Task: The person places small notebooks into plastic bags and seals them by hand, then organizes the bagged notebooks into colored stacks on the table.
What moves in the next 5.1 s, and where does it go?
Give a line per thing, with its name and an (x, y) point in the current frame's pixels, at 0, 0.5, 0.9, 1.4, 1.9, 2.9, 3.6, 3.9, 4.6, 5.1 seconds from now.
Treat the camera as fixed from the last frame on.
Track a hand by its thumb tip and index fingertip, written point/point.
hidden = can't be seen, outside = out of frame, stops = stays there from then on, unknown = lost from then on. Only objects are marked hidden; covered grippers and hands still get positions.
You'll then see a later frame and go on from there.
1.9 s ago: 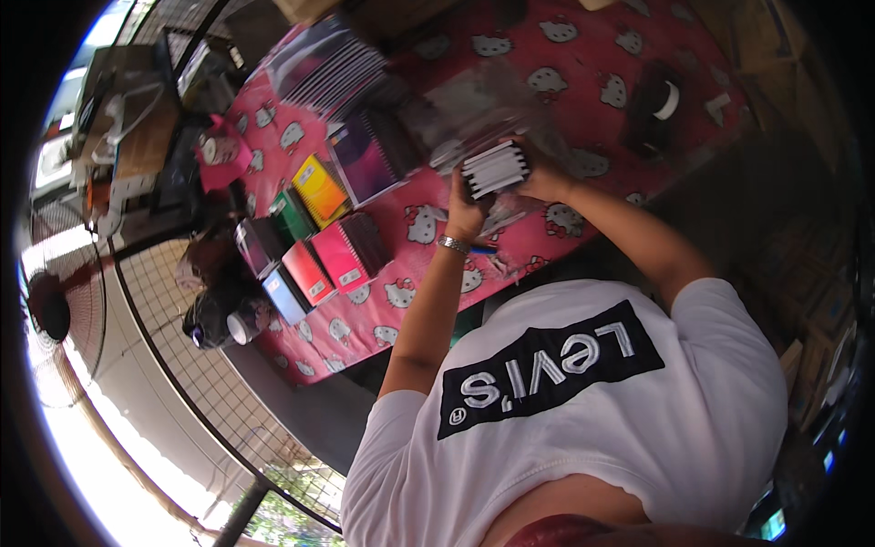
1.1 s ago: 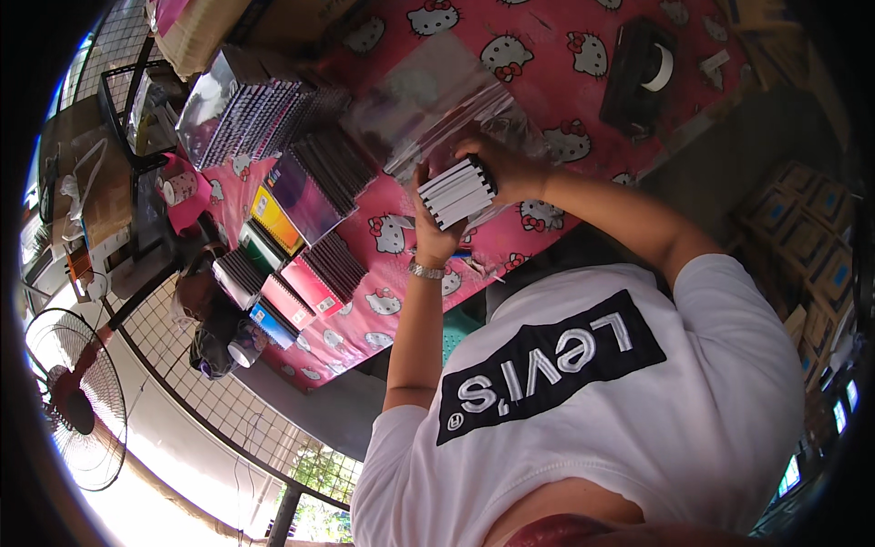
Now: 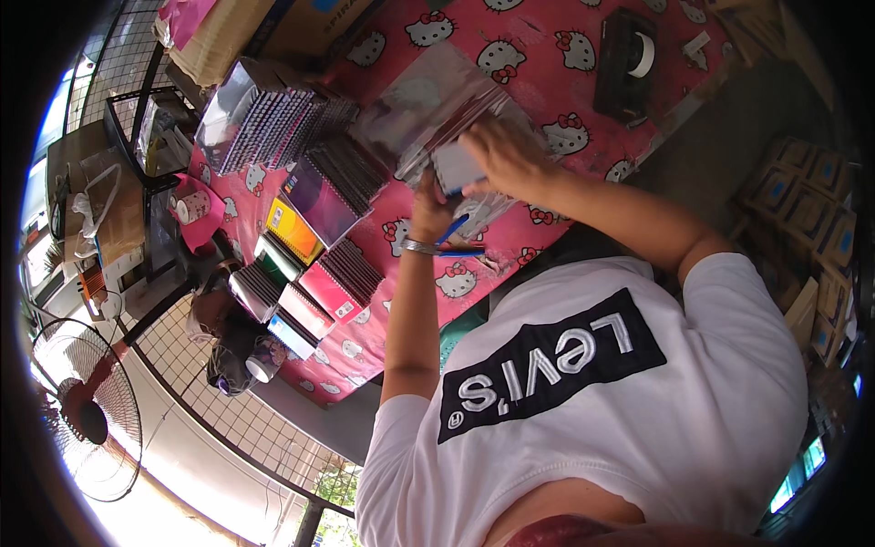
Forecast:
stack of small spiral notebooks with blue cover: (458, 164) (443, 142) (443, 144) (448, 140) (448, 140) (448, 140) (450, 133) (456, 130) (435, 129) (457, 134)
clear plastic bag: (440, 112) (440, 112) (440, 112) (455, 174) (443, 167) (439, 126) (438, 121) (445, 125) (431, 130) (448, 133)
left hand: (463, 196)/(446, 163) (470, 204)/(459, 195) (424, 166)/(419, 162) (440, 243)/(436, 232) (435, 194)/(425, 185) (492, 177)/(471, 146) (437, 158)/(425, 145) (436, 143)/(425, 136) (426, 86)/(414, 88) (456, 95)/(431, 107)
right hand: (470, 187)/(466, 136) (448, 127)/(484, 140) (467, 163)/(478, 137) (476, 212)/(477, 207) (465, 192)/(461, 180) (420, 92)/(410, 86) (460, 136)/(452, 128) (496, 135)/(497, 123) (452, 196)/(449, 142) (434, 146)/(435, 143)

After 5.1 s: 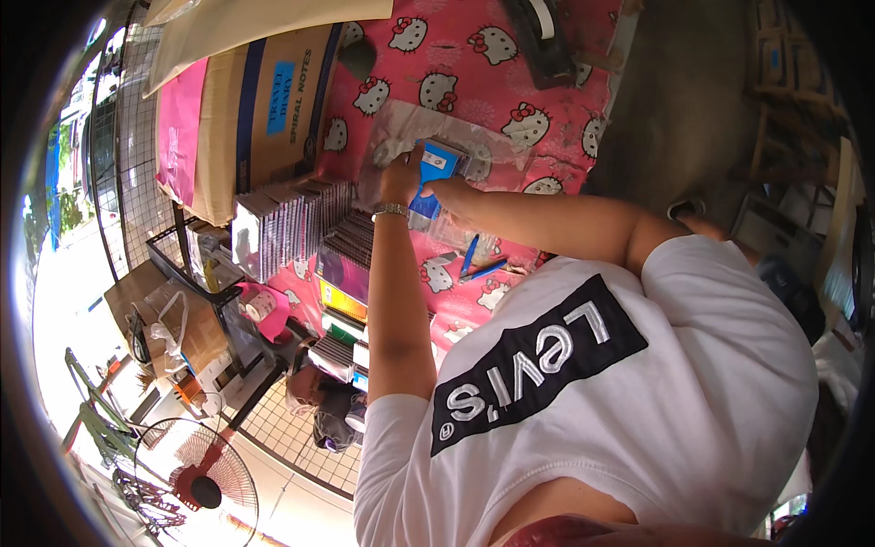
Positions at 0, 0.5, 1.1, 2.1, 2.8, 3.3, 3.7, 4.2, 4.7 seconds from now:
clear plastic bag: (436, 171) (431, 177) (428, 175) (413, 166) (418, 166) (427, 166) (430, 169) (428, 176) (426, 181)
left hand: (418, 142)/(410, 157) (413, 146)/(409, 155) (400, 150)/(403, 159) (472, 190)/(440, 176) (435, 188)/(415, 183) (422, 180)/(422, 184) (442, 185)/(437, 192) (436, 202)/(424, 189) (449, 201)/(437, 190)
right hand: (421, 192)/(423, 189) (432, 196)/(440, 179) (450, 211)/(423, 184) (387, 154)/(384, 153) (420, 154)/(420, 149) (470, 223)/(440, 191) (489, 135)/(476, 108) (571, 84)/(568, 84) (443, 181)/(443, 170)

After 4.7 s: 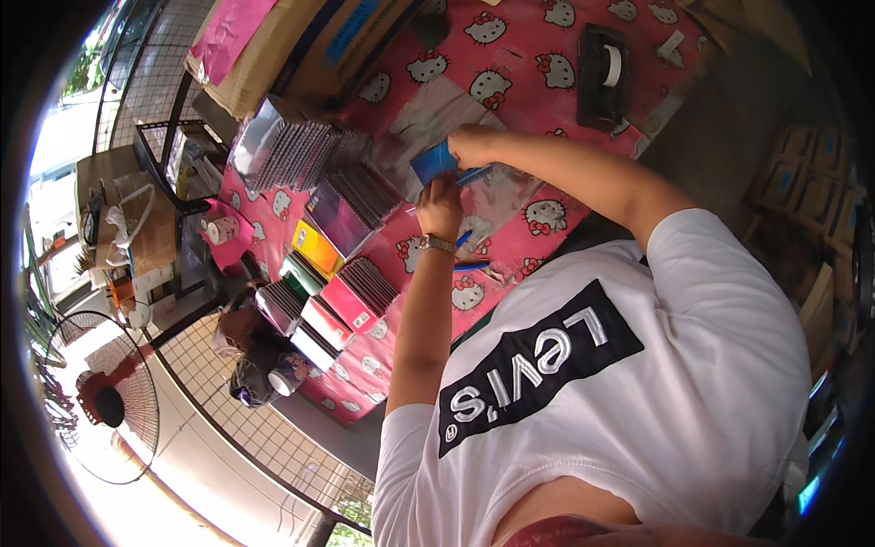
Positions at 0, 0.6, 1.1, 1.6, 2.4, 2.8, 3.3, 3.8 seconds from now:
stack of small spiral notebooks with blue cover: (444, 163) (453, 167) (468, 184) (473, 192) (470, 181) (471, 179) (464, 186) (460, 200)
clear plastic bag: (444, 163) (450, 169) (465, 180) (471, 185) (471, 177) (471, 175) (459, 182) (456, 196)
left hand: (457, 189)/(451, 175) (482, 190)/(468, 166) (448, 196)/(448, 171) (455, 211)/(461, 193) (458, 196)/(446, 182) (460, 187)/(448, 169) (446, 192)/(425, 175) (462, 226)/(438, 199)
right hand: (460, 169)/(464, 159) (450, 158)/(458, 145) (484, 177)/(468, 165) (498, 200)/(483, 189) (608, 102)/(606, 109) (552, 130)/(549, 131) (457, 179)/(461, 156) (505, 210)/(471, 172)

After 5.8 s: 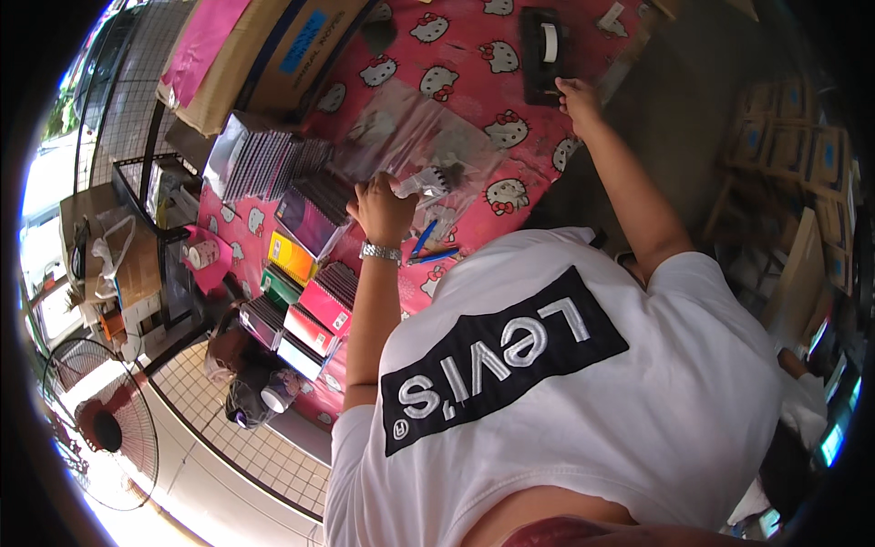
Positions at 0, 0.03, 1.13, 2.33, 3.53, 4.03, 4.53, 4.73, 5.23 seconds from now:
small green spiral notebook: (279, 286) (279, 286) (279, 286) (280, 286) (250, 325) (274, 347) (332, 369) hidden hidden
small yellow spiral notebook: (291, 257) (291, 257) (291, 257) (291, 257) (291, 257) (292, 251) (308, 346) (335, 358) (387, 350)
small pink spiral notebook: (325, 306) (325, 306) (325, 306) (325, 306) (325, 306) (325, 306) (325, 306) (323, 302) (342, 388)
left hand: (416, 198)/(399, 182) (416, 197)/(400, 181) (426, 214)/(397, 188) (274, 318)/(271, 323) (265, 332)/(258, 328) (273, 357)/(270, 339) (305, 363)/(305, 344) (330, 370)/(330, 353) (350, 376)/(354, 352)
right hand: (556, 78)/(557, 86) (558, 79)/(558, 86) (460, 196)/(433, 162) (282, 278)/(290, 263) (260, 334)/(252, 316) (296, 232)/(298, 210) (300, 305)/(294, 274) (321, 292)/(316, 273) (324, 398)/(309, 395)

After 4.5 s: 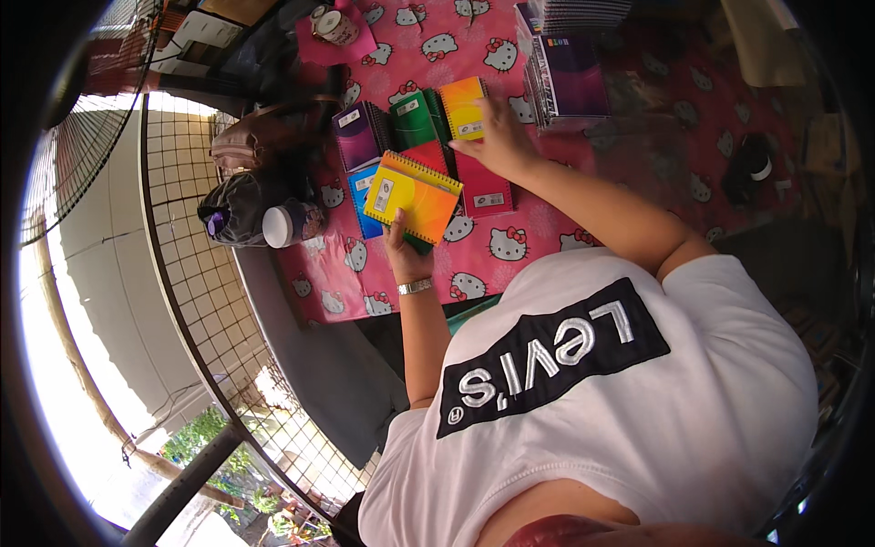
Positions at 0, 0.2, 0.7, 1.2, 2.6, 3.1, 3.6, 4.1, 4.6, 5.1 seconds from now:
small yellow spiral notebook: (412, 198) (423, 234) (478, 267) (443, 248) (447, 250) (453, 249) (453, 263) hidden hidden hidden
small pink spiral notebook: (484, 187) (489, 170) (413, 272) (434, 275) (442, 278) (464, 290) (469, 288) hidden hidden hidden
small red spiral notebook: (428, 156) (428, 156) (428, 156) (408, 201) (407, 189) (414, 278) (437, 304) (584, 168) hidden hidden
small blue spiral notebook: (365, 198) (365, 198) (365, 198) (365, 198) (365, 198) (365, 198) (359, 223) (600, 205) hidden hidden
stack of assorted small spiral notebooks: hidden hidden hidden hidden hidden hidden hidden (595, 191) (626, 172) (623, 180)
left hand: (393, 213)/(399, 195) (407, 243)/(412, 225) (412, 265)/(432, 244) (413, 274)/(427, 258) (416, 276)/(428, 262) (429, 282)/(428, 262) (436, 303)/(437, 283) (592, 196)/(574, 179) (619, 194)/(613, 150) (610, 199)/(608, 168)
right hand: (452, 151)/(473, 119) (484, 160)/(496, 140) (404, 269)/(381, 252) (401, 194)/(391, 178) (396, 181)/(377, 181) (421, 187)/(410, 169) (364, 208)/(359, 186) (609, 211)/(603, 155) (635, 191)/(647, 149) (653, 189)/(658, 146)

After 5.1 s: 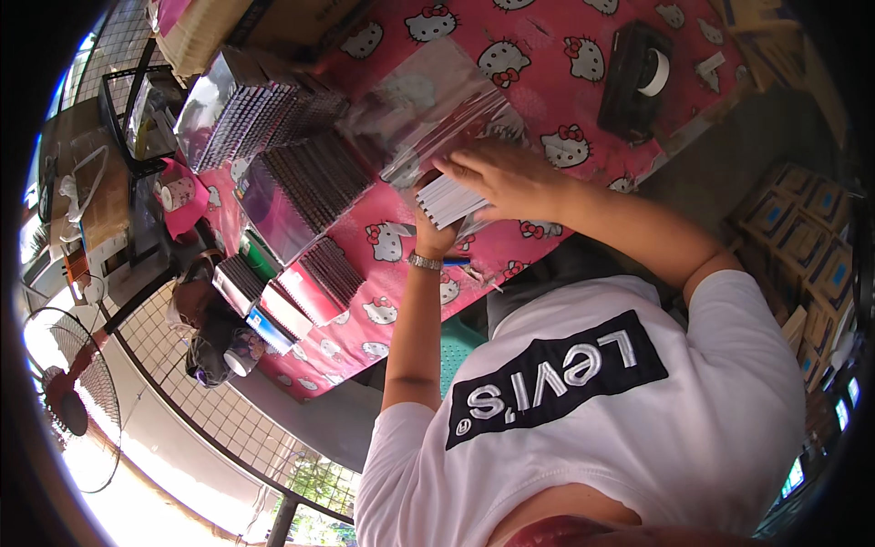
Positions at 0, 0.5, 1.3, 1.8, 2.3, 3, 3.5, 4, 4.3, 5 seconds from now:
stack of assorted small spiral notebooks: (453, 198) (443, 133) (440, 135) (440, 135) (440, 135) (440, 135) (440, 135) (440, 135) (442, 137) (423, 151)
clear plastic bag: (435, 115) (435, 115) (452, 168) (448, 171) (445, 169) (430, 145) (434, 117) (431, 116) (421, 119) (396, 119)
left hand: (466, 210)/(446, 179) (445, 200)/(440, 187) (432, 250)/(429, 239) (432, 244)/(425, 229) (456, 225)/(439, 191) (431, 187)/(416, 174) (492, 175)/(464, 142) (479, 171)/(466, 142) (428, 132)/(410, 110) (396, 151)/(389, 134)
right hand: (480, 203)/(450, 158) (462, 128)/(472, 129) (476, 214)/(480, 208) (466, 213)/(468, 204) (479, 201)/(477, 193) (468, 132)/(469, 132) (436, 69)/(430, 62) (418, 79)/(411, 76) (427, 112)/(430, 110) (432, 132)/(429, 128)

